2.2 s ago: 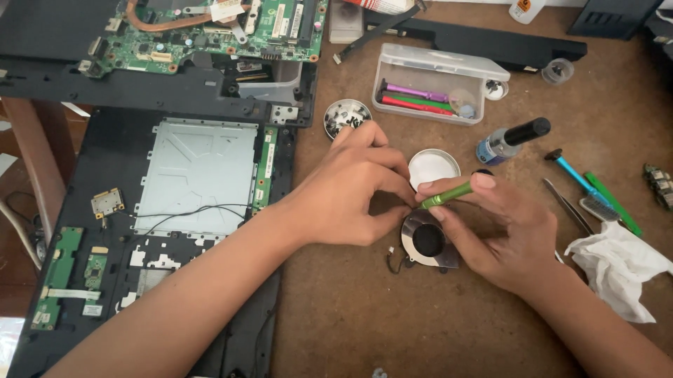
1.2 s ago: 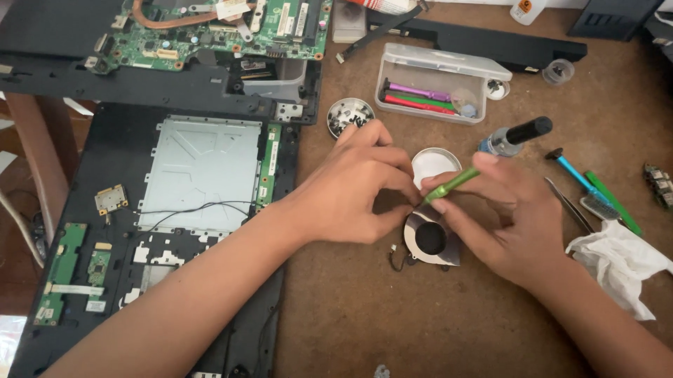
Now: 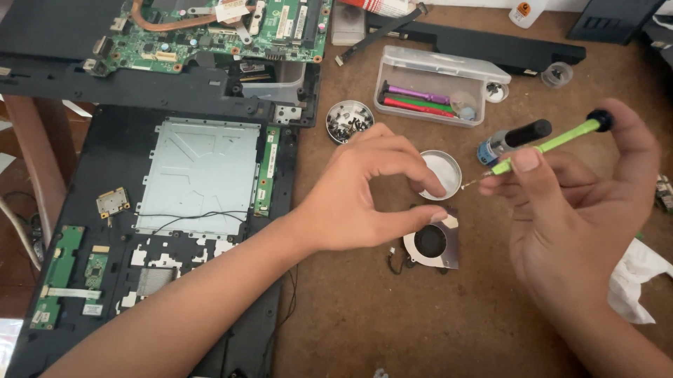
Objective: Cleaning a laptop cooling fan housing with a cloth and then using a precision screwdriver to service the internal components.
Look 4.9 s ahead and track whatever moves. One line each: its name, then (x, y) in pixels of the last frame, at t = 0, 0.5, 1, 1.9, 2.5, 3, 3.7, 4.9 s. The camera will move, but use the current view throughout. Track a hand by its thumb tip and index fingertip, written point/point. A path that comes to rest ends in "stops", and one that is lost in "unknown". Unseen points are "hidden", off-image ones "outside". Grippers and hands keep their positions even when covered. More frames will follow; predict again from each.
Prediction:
green precision screwdriver: (545, 145) (563, 154) (553, 158) (540, 170) (541, 173) (517, 181) (518, 229) (539, 206)
left hand: (445, 215)/(439, 197) (449, 220)/(439, 192) (448, 207)/(436, 188) (438, 201)/(436, 194) (435, 197)/(435, 193) (445, 205)/(445, 200) (453, 232)/(444, 227) (417, 228)/(407, 223)
right hand: (525, 152)/(603, 110) (526, 168)/(650, 112) (509, 173)/(638, 125) (489, 185)/(624, 143) (487, 187)/(628, 145) (488, 207)/(570, 166) (485, 242)/(573, 227) (497, 206)/(500, 191)

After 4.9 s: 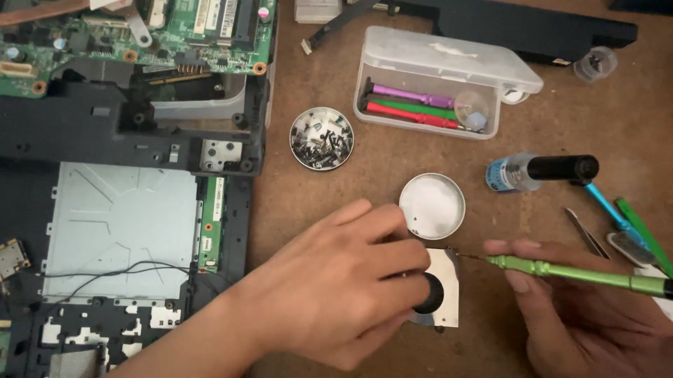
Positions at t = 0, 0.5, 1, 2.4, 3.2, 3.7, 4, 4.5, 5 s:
green precision screwdriver: (573, 274) (559, 268) (551, 271) (522, 265) (488, 291) (497, 289) (512, 282) (509, 257) (535, 279)
left hand: (411, 306)/(397, 300) (411, 312)/(446, 274) (410, 312)/(443, 276) (410, 325)/(441, 290) (407, 324)/(441, 293) (407, 325)/(439, 288) (409, 327)/(443, 289) stops
right hand: (515, 265)/(520, 245) (495, 260)/(651, 259) (495, 266)/(635, 281) (506, 279)/(573, 255) (478, 293)/(511, 317) (488, 292)/(527, 309) (478, 281)/(564, 290) (496, 262)/(551, 237) (488, 268)/(597, 275)

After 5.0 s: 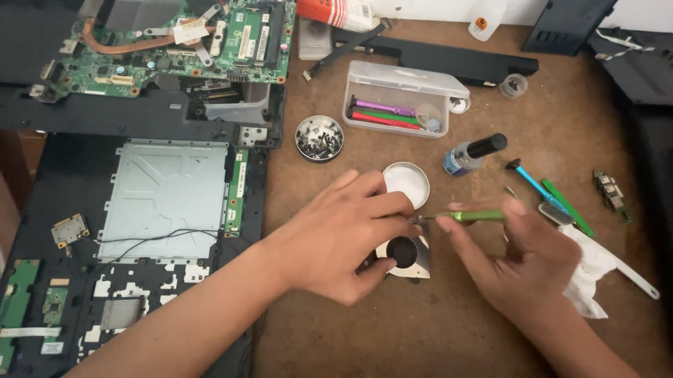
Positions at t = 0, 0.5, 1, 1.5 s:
green precision screwdriver: (473, 216) (469, 210) (483, 208) (478, 200)
left hand: (390, 265)/(414, 234) (392, 267)/(417, 237) (407, 271)/(403, 209) (374, 209)/(401, 167)
right hand: (445, 221)/(503, 198) (445, 219)/(501, 192) (454, 217)/(519, 193) (457, 214)/(516, 187)

